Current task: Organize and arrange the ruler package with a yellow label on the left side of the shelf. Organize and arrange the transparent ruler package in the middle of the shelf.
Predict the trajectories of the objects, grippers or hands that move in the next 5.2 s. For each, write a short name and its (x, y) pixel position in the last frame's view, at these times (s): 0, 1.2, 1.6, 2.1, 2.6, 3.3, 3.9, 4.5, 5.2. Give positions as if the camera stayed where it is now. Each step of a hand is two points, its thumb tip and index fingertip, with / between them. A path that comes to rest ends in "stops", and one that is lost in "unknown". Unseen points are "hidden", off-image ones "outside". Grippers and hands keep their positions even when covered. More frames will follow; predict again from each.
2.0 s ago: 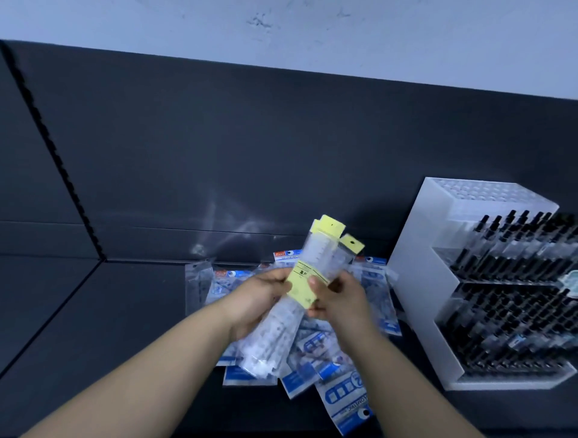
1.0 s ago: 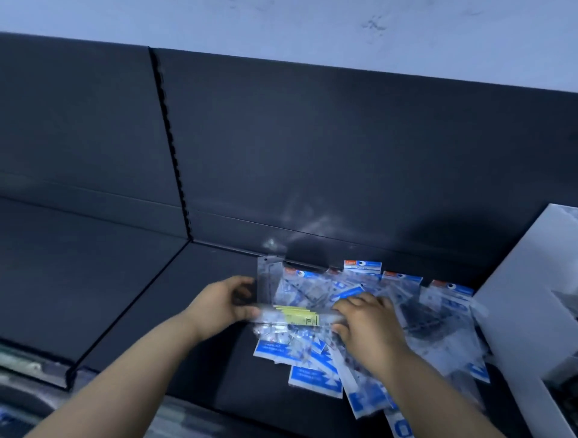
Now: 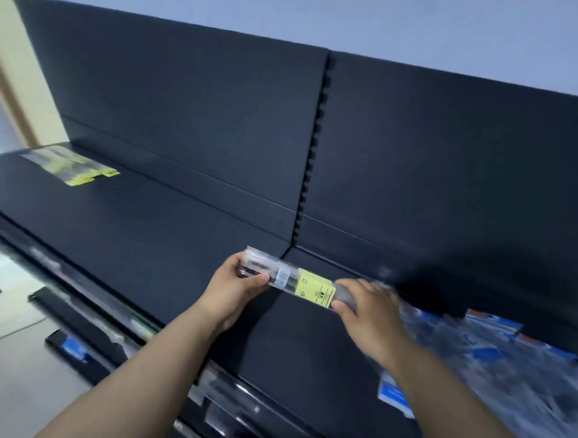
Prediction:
bundle of yellow-label ruler packages: (303, 284) outside (7, 153) outside outside hidden hidden hidden hidden
bundle of transparent blue-patterned ruler packages: hidden hidden hidden hidden hidden hidden hidden (508, 366) (493, 380)
left hand: (267, 278)/(265, 262) outside (14, 149)/(19, 134) (28, 151)/(60, 142) (37, 236)/(100, 230) (312, 417)/(354, 390) (491, 398)/(507, 373) (490, 364)/(487, 340) (465, 381)/(455, 384)
right hand: (334, 294)/(332, 274) (11, 174)/(20, 160) (18, 162)/(43, 159) (13, 155)/(59, 155) outside/(93, 246) outside outside (543, 389)/(533, 382) (537, 373)/(533, 359)

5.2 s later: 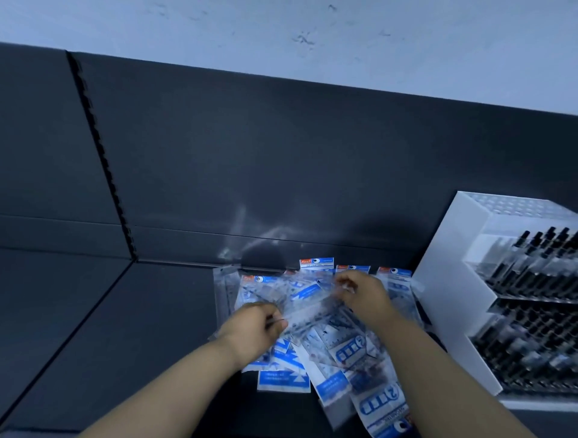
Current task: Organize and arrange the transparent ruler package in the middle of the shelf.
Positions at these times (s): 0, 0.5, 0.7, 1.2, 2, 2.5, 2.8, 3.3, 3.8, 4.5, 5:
bundle of transparent blue-patterned ruler packages: (309, 309) (315, 298) (309, 294) (264, 271) (195, 284) (170, 303) (222, 304) (247, 323) (261, 284) (259, 279) (286, 338)
transparent ruler package: hidden hidden hidden hidden hidden (241, 267) (236, 278) hidden hidden hidden hidden
left hand: (286, 319)/(279, 325) (276, 303)/(269, 318) (280, 308)/(280, 320) (237, 302)/(246, 297) (198, 319)/(208, 314) (163, 321)/(176, 307) (181, 305)/(200, 295) (208, 316)/(231, 298) (238, 296)/(244, 296) (233, 290)/(239, 281) (265, 336)/(269, 310)
right hand: (337, 290)/(336, 280) (356, 281)/(357, 274) (348, 277)/(347, 271) (306, 270)/(298, 267) (212, 300)/(210, 294) (252, 274)/(252, 272) (254, 277)/(254, 272) (278, 284)/(271, 289) (350, 305)/(351, 290) (320, 278)/(320, 260) (312, 344)/(310, 322)

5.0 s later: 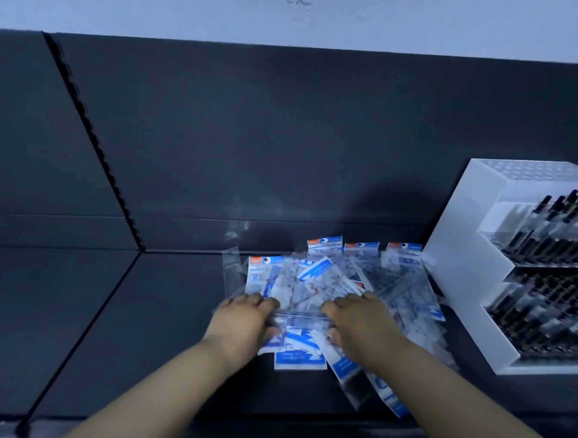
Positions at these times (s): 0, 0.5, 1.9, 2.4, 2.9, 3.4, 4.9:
bundle of transparent blue-patterned ruler packages: (300, 319) (309, 328) (274, 289) (288, 296) (294, 328) (295, 334) (304, 332)
left hand: (279, 318)/(281, 293) (284, 336)/(285, 318) (248, 278)/(247, 275) (236, 278)/(256, 274) (263, 329)/(274, 319) (274, 341)/(274, 312) (273, 329)/(272, 308)
right hand: (326, 323)/(322, 301) (331, 346)/(341, 323) (387, 291)/(400, 280) (389, 263)/(389, 256) (295, 316)/(287, 306) (309, 337)/(304, 315) (399, 295)/(403, 297)

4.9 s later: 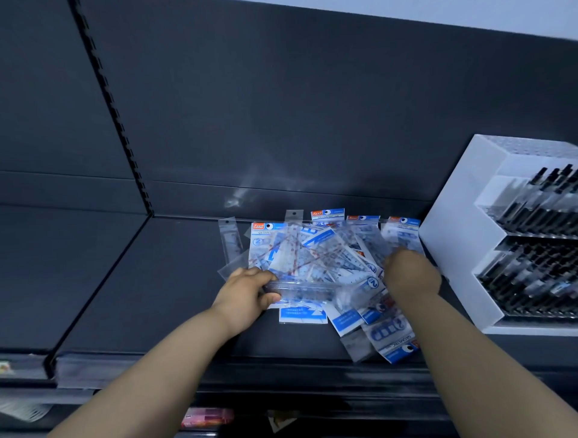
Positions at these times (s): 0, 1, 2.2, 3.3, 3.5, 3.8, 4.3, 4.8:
bundle of transparent blue-patterned ruler packages: (307, 292) (324, 222) (295, 266) (293, 263) (295, 264) (290, 263) (293, 267) (299, 267)
transparent ruler package: hidden hidden hidden hidden hidden hidden (426, 298) (401, 177)
left hand: (279, 287)/(277, 270) (310, 251)/(315, 258) (267, 269)/(258, 246) (263, 266)/(263, 248) (259, 264)/(258, 245) (261, 264)/(261, 250) (262, 267)/(262, 253) (266, 266)/(267, 253)
right hand: (396, 263)/(400, 265) (312, 257)/(316, 251) (329, 254)/(327, 250) (331, 261)/(328, 248) (327, 264)/(324, 251) (394, 256)/(409, 251) (422, 273)/(427, 269) (379, 226)/(379, 222)

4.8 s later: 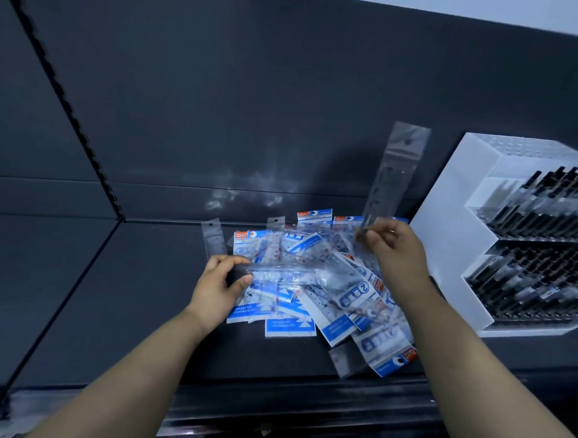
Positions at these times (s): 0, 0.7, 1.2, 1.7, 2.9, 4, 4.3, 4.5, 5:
bundle of transparent blue-patterned ruler packages: (284, 275) (285, 279) (285, 280) (292, 279) (285, 280) (203, 254) outside outside outside
transparent ruler package: hidden hidden hidden (410, 294) (320, 241) hidden hidden hidden hidden
left hand: (249, 276)/(251, 261) (261, 286)/(263, 268) (253, 285)/(259, 267) (251, 281)/(256, 264) (252, 282)/(256, 260) (179, 257)/(165, 227) outside outside outside
right hand: (369, 232)/(369, 229) (269, 290)/(266, 288) (305, 282)/(310, 272) (412, 282)/(410, 278) (353, 237)/(349, 240) (253, 265)/(261, 256) (22, 275)/(48, 257) outside outside

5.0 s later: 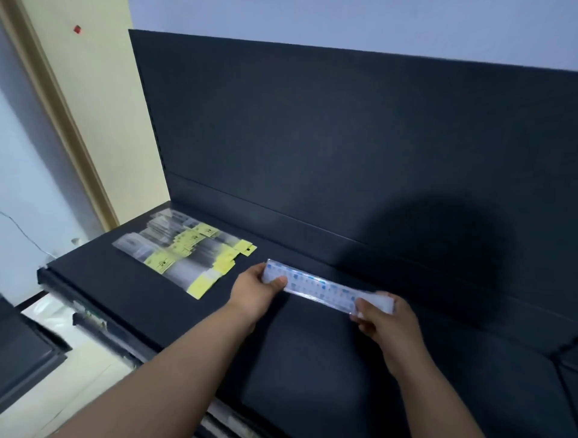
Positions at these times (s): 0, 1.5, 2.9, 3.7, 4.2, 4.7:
bundle of transparent blue-patterned ruler packages: (325, 292) (294, 282) hidden hidden hidden hidden
left hand: (285, 277)/(274, 264) outside/(487, 408) outside outside unknown
right hand: (357, 302)/(367, 295) outside unknown

